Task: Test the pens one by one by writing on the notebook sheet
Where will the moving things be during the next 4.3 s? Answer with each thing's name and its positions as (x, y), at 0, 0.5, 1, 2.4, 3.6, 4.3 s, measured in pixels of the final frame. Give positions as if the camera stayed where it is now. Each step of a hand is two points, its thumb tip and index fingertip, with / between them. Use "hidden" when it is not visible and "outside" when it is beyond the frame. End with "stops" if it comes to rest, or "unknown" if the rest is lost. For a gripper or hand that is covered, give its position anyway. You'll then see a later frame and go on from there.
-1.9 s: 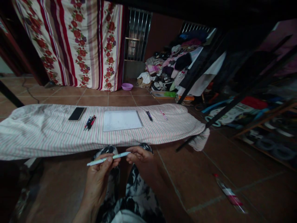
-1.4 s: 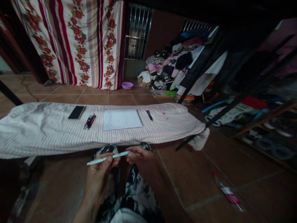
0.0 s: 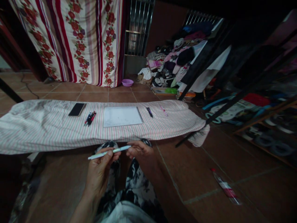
pale green and white pen: (109, 152) (109, 153) (117, 147) (126, 140) (132, 138) (132, 137)
left hand: (114, 151)/(113, 149) (113, 151)/(112, 149) (121, 150)/(120, 144) (126, 148)/(127, 134) (133, 149)/(132, 134) (136, 151)/(136, 136)
right hand: (128, 147)/(127, 145) (128, 147)/(127, 146) (132, 139)/(132, 138) (127, 130)/(124, 127) (126, 129)/(126, 124) (126, 127)/(124, 124)

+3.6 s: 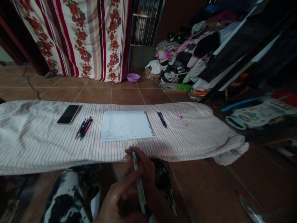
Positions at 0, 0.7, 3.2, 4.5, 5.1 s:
pale green and white pen: (139, 183) (141, 188) (156, 132) (145, 121) (151, 120)
left hand: outside/(140, 173) outside/(148, 187) (141, 176)/(147, 172) (127, 142)/(132, 138) (130, 140)/(133, 137)
right hand: (129, 158)/(129, 149) (129, 161)/(127, 155) (143, 130)/(142, 132) (137, 122)/(137, 126) (142, 120)/(141, 124)

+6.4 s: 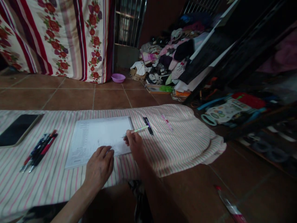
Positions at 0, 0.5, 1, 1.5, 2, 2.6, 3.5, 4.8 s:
pale green and white pen: (137, 131) (151, 129) (175, 119) (170, 121) (169, 121) (168, 121) hidden (168, 121)
right hand: (128, 131)/(127, 137) (142, 130)/(139, 134) (173, 125)/(175, 124) (172, 125)/(173, 126) (171, 124)/(171, 125) (172, 125)/(171, 124) unknown

